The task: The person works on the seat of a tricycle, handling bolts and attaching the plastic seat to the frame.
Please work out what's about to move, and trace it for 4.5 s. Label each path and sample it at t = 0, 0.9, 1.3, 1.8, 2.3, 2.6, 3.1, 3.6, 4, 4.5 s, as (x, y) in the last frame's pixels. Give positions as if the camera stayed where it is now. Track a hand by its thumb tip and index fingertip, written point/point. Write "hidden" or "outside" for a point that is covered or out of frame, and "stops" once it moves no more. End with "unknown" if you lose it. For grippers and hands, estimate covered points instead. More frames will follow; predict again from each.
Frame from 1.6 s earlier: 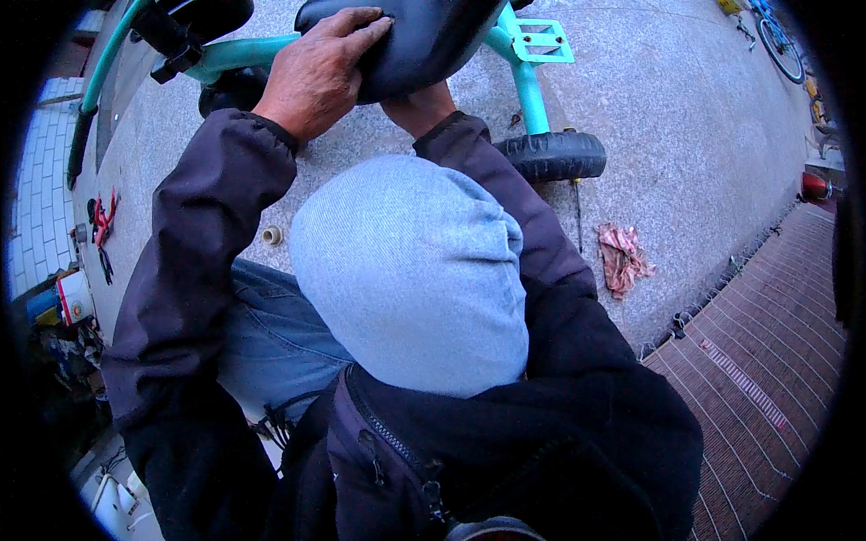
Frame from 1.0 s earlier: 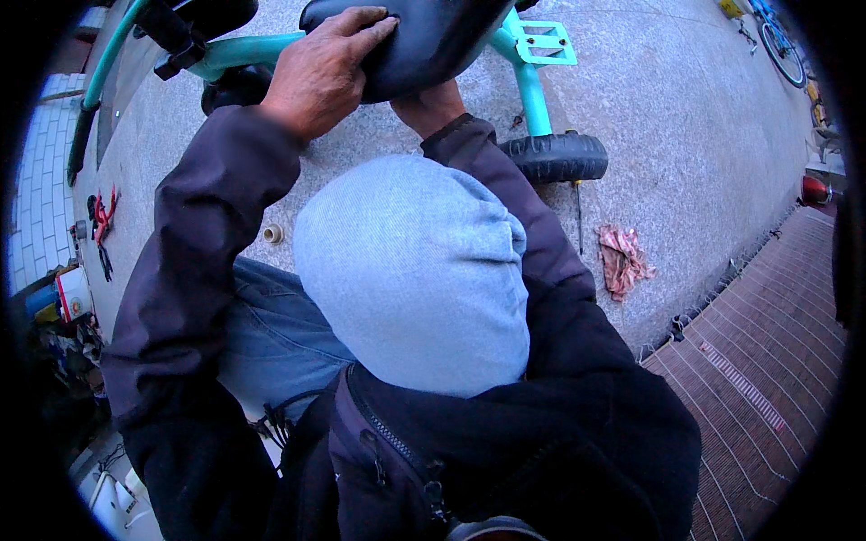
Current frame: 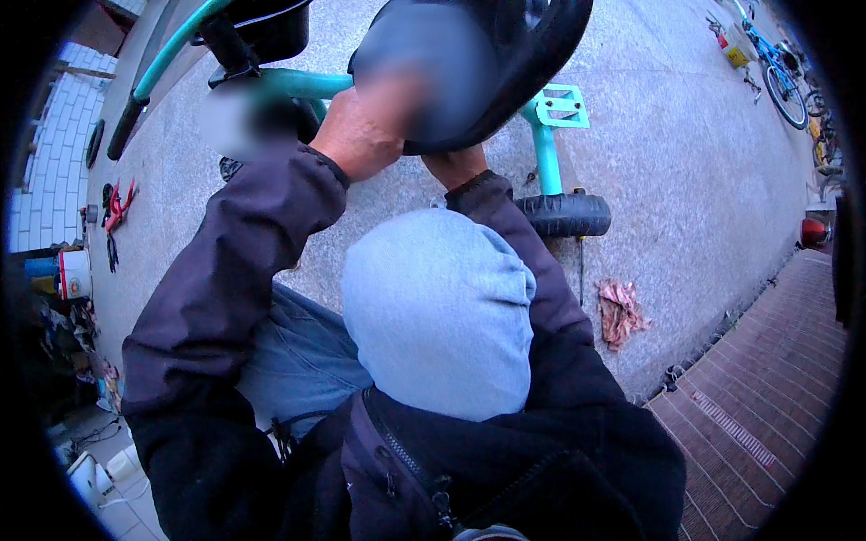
right hand: (443, 110)/(429, 90) (440, 113)/(430, 91) (431, 118)/(424, 93) (435, 110)/(423, 90) (408, 128)/(411, 95) (417, 122)/(414, 93) (403, 135)/(408, 99) (400, 134)/(405, 95) (410, 126)/(410, 91) (407, 127)/(406, 93)

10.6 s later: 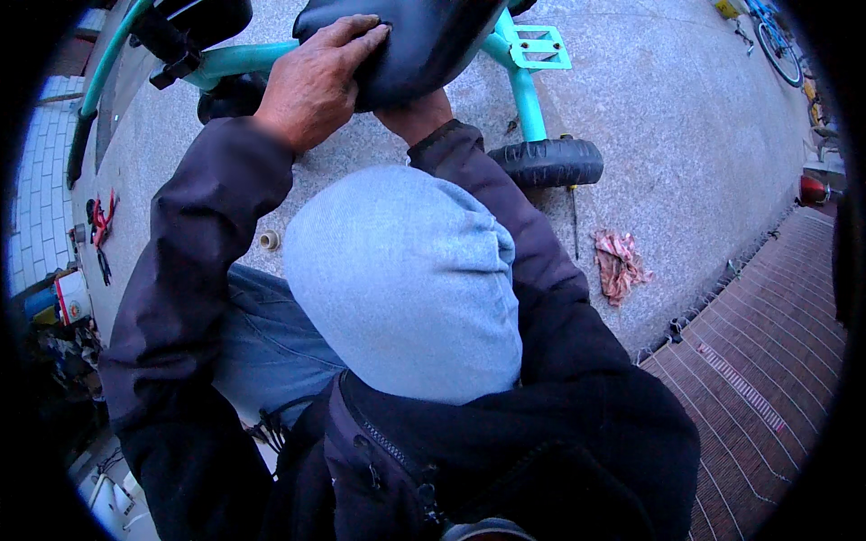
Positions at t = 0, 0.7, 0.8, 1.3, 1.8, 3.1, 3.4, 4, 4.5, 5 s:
left hand: (342, 63)/(383, 29) (328, 84)/(368, 38) (331, 85)/(370, 40) (339, 80)/(378, 33) (341, 70)/(383, 29) (338, 68)/(382, 28) (341, 66)/(383, 30) (336, 70)/(383, 28) (342, 66)/(385, 29) (335, 74)/(384, 29)

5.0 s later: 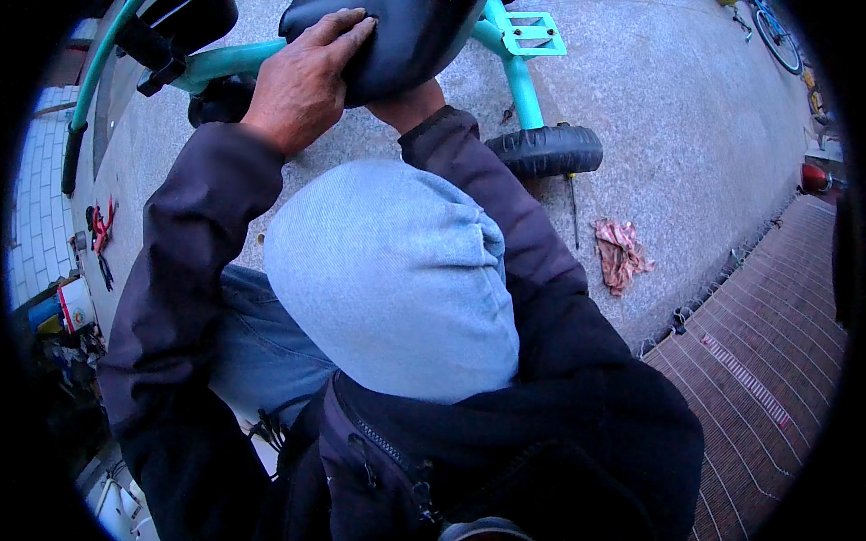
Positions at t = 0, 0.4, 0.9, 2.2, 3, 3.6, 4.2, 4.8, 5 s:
teal tricycle with black seat: (344, 49) (346, 48) (346, 49) (333, 28) (373, 48) (401, 37) (334, 73) (366, 67) (358, 69)
right hand: (348, 83)/(348, 39) (349, 84)/(348, 43) (356, 85)/(354, 40) (570, 151)/(590, 126) (641, 127)/(632, 89) (668, 84)/(662, 51) (624, 117)/(632, 76) outside outside

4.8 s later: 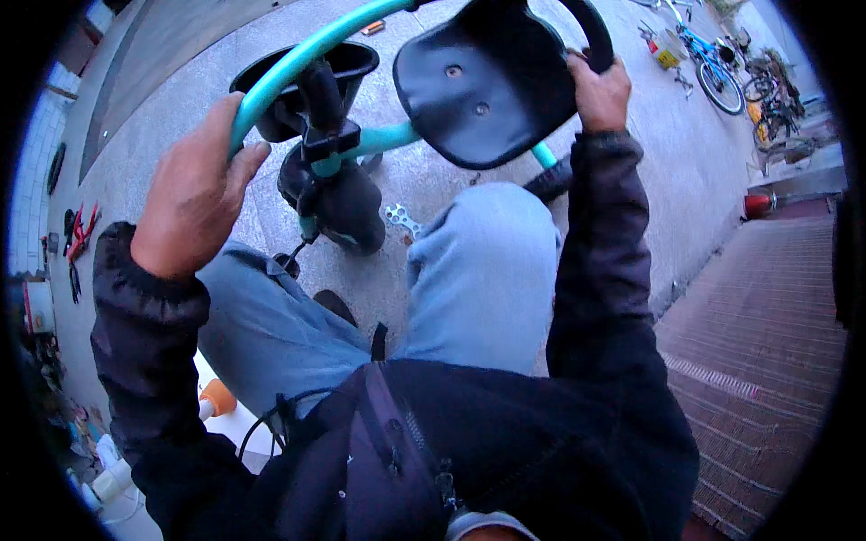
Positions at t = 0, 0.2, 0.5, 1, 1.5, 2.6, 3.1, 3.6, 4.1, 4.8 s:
teal tricycle with black seat: (410, 131) (401, 132) (394, 134) (394, 137) (395, 101) (364, 76) (439, 52) (406, 30) (380, 41) (477, 13)
left hand: (259, 149)/(250, 107) (269, 156)/(267, 113) (278, 133)/(273, 129) (398, 30)/(380, 42) outside/(303, 1) outside outside outside (287, 34)/(291, 42) (343, 23)/(322, 23)
right hand: (567, 53)/(575, 52) (561, 52)/(575, 52) (559, 78)/(579, 75) (502, 134)/(502, 138) (489, 110)/(485, 110) (461, 79)/(454, 65) (398, 81)/(435, 33) (522, 51)/(543, 23) outside outside

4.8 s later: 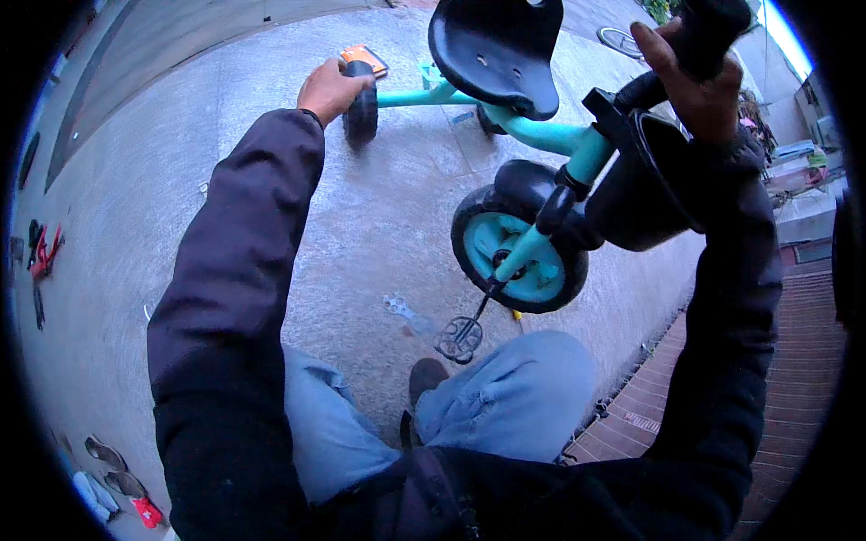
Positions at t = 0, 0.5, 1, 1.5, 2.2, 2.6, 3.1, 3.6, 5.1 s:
teal tricycle with black seat: (534, 135) (543, 168) (505, 144) (418, 158) (387, 150) (365, 143) (354, 144) (307, 164) (328, 179)
left hand: (345, 81)/(316, 72) (359, 117)/(346, 124) (286, 133)/(283, 141) (236, 320)/(251, 327) (222, 218)/(211, 203) (236, 243)/(226, 210) (223, 254)/(217, 231) (199, 299)/(187, 272) (165, 198)/(163, 175)
right hand: (620, 43)/(621, 28) (672, 116)/(672, 112) (622, 53)/(636, 35) (509, 59)/(517, 36) (539, 90)/(551, 49) (526, 194)/(555, 174) (407, 263)/(437, 225) (449, 238)/(453, 211) (337, 216)/(330, 159)

